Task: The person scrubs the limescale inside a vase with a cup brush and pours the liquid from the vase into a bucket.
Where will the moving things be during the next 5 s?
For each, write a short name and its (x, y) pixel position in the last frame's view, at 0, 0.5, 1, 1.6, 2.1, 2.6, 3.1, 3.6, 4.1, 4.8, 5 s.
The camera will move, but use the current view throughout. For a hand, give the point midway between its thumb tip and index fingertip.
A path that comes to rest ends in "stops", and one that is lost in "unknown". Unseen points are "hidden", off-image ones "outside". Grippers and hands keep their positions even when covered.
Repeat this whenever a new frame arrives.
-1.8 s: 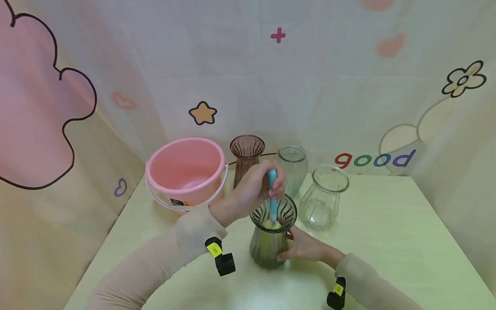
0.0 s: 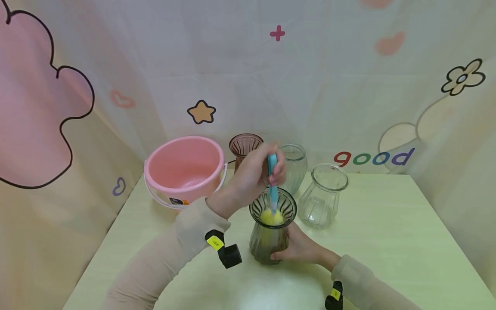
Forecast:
cup brush with blue handle and yellow sponge: (274, 206) (273, 197) (274, 220) (274, 222) (275, 217) (274, 198) (275, 223) (274, 222) (273, 198) (275, 219) (275, 220)
left hand: (275, 161) (270, 154) (277, 180) (278, 183) (277, 173) (273, 154) (280, 186) (278, 179) (273, 154) (281, 181) (281, 180)

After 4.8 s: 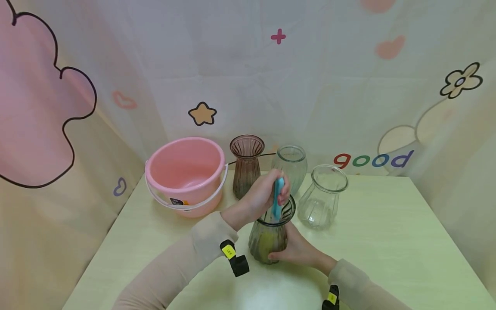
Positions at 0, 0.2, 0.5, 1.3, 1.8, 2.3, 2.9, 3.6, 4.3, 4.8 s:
cup brush with blue handle and yellow sponge: (275, 220) (275, 220) (275, 220) (275, 197) (275, 205) (276, 219) (275, 196) (278, 215) (277, 220) (276, 202)
left hand: (282, 182) (281, 181) (281, 181) (277, 157) (276, 163) (283, 182) (277, 157) (282, 176) (283, 183) (277, 160)

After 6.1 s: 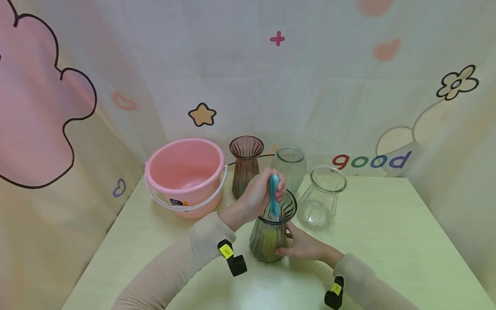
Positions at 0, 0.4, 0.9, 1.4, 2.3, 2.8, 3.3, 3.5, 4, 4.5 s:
cup brush with blue handle and yellow sponge: (274, 217) (275, 213) (273, 193) (275, 218) (275, 207) (275, 197) (277, 218) (276, 218) (275, 206) (274, 196)
left hand: (277, 180) (276, 171) (271, 151) (278, 178) (278, 164) (278, 156) (284, 180) (282, 179) (276, 163) (276, 154)

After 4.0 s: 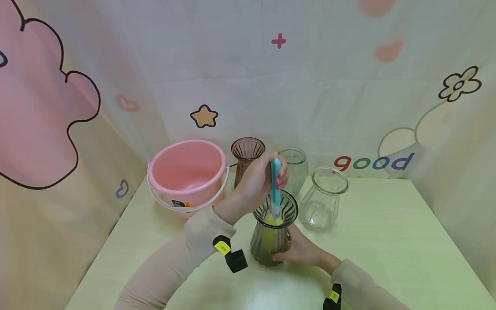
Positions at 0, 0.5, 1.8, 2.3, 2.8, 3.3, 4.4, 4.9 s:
cup brush with blue handle and yellow sponge: (276, 208) (276, 197) (274, 194) (272, 171) (233, 139) (219, 204) hidden hidden
left hand: (278, 164) (277, 156) (280, 149) (272, 110) (233, 71) (253, 151) (254, 206) (252, 206)

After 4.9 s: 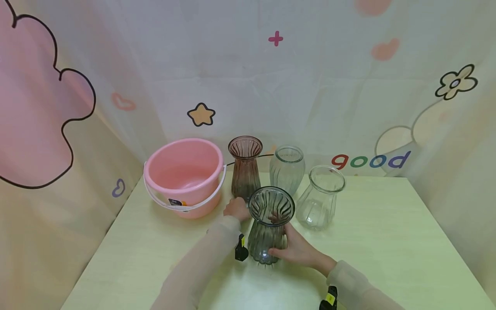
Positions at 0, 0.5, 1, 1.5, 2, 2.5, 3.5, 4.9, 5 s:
smoky gray ribbed glass vase: (270, 227) (269, 227) (269, 227) (263, 203) (250, 173) (246, 138) (233, 131) (243, 177) (246, 186)
left hand: (250, 205) (246, 207) (247, 204) (199, 174) (157, 164) (155, 170) (156, 170) (243, 182) (248, 189)
right hand: (270, 225) (269, 223) (265, 223) (262, 197) (250, 170) (238, 144) (226, 135) (243, 175) (248, 183)

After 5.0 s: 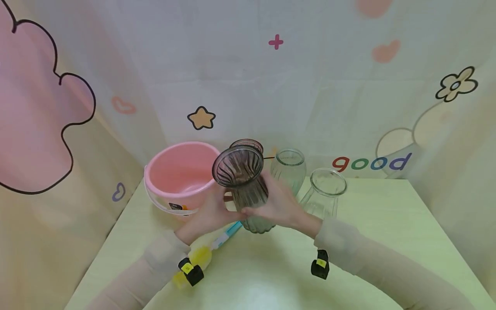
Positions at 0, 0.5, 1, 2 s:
smoky gray ribbed glass vase: (246, 189) (277, 219) (319, 232) hidden
left hand: (248, 192) (275, 217) (309, 227) unknown
right hand: (248, 187) (274, 214) (311, 227) unknown

